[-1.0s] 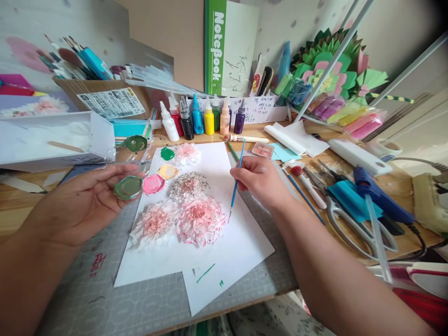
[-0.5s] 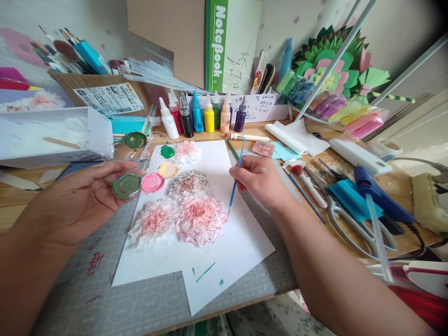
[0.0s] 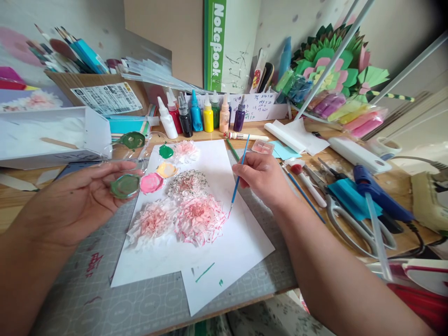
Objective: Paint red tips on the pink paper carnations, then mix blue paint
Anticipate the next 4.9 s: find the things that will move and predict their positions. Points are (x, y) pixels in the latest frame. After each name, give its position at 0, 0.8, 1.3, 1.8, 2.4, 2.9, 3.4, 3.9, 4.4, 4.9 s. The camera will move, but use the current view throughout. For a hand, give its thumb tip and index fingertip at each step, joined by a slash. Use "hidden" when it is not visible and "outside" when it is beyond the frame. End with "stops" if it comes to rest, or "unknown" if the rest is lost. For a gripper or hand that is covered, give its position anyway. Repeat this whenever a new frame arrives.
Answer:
thin blue paintbrush: (239, 176) (261, 189) (253, 192) (254, 188) (254, 187) (255, 189) (262, 186) (261, 186) (262, 191) (261, 194)
right hand: (235, 168)/(243, 181) (262, 174)/(265, 190) (249, 179)/(252, 190) (249, 177)/(254, 193) (246, 181)/(252, 195) (249, 181)/(253, 195) (262, 173)/(265, 187) (268, 176)/(268, 184) (263, 178)/(265, 189) (261, 180)/(264, 192)

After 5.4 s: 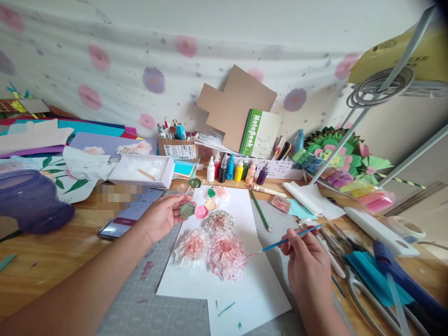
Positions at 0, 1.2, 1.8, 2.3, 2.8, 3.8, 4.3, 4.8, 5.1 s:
thin blue paintbrush: (283, 242) (288, 225) (277, 216) (248, 225) (253, 222) (259, 219) (265, 218) stops
clear paint palette with green, pink and yellow wells: (198, 199) (203, 204) (206, 206) (205, 207) (205, 205) stops
left hand: (184, 198)/(190, 197) (192, 202)/(195, 203) (192, 204)/(196, 205) (194, 202)/(196, 204) (193, 203)/(196, 203) (191, 203)/(195, 204) (191, 201)/(193, 203) stops
right hand: (289, 229)/(290, 240) (285, 227)/(279, 219) (283, 211)/(271, 218) (247, 221)/(240, 228) (256, 216)/(249, 222) (264, 213)/(259, 219) (270, 211)/(265, 217) stops

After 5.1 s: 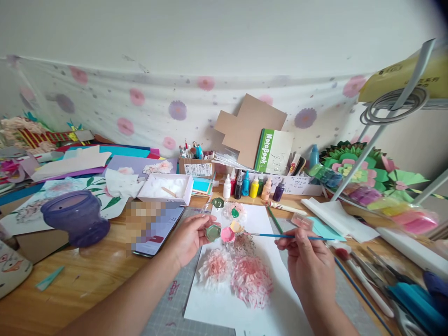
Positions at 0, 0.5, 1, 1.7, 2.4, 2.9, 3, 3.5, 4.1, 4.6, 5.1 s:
thin blue paintbrush: (291, 237) (308, 241) (337, 279) (342, 308) (342, 307) (341, 309) stops
right hand: (298, 228)/(291, 234) (320, 237)/(316, 244) (337, 265)/(336, 280) (336, 299)/(335, 305) (327, 297)/(332, 306) (324, 299)/(328, 308) (321, 298)/(327, 308) (327, 300)/(331, 309) (325, 302)/(330, 311) stops

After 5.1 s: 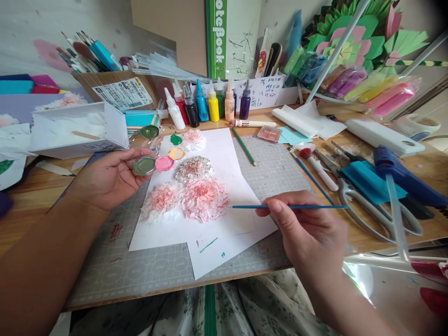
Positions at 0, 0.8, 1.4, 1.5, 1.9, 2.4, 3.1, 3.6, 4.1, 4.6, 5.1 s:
thin blue paintbrush: (283, 207) (281, 207) (279, 207) (281, 207) (281, 207) (281, 207) (290, 197) (282, 199) (279, 202) (267, 205) (265, 209)
right hand: (266, 204)/(268, 211) (264, 203)/(263, 209) (261, 205)/(262, 209) (262, 205)/(263, 209) (261, 206)/(262, 209) (262, 203)/(262, 208) (291, 185)/(290, 191) (279, 187)/(273, 201) (269, 197)/(266, 204) (257, 203)/(254, 209) (249, 211)/(246, 210)

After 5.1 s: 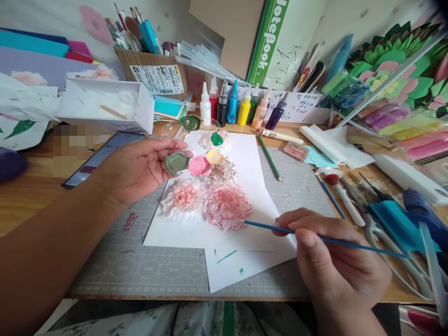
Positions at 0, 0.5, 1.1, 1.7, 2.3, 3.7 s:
thin blue paintbrush: (316, 237) (314, 236) (313, 237) (335, 235) (318, 232) (319, 234)
right hand: (290, 233)/(294, 234) (287, 231)/(288, 232) (289, 232)/(288, 235) (314, 224)/(316, 230) (306, 228)/(304, 231) (301, 231)/(293, 234)

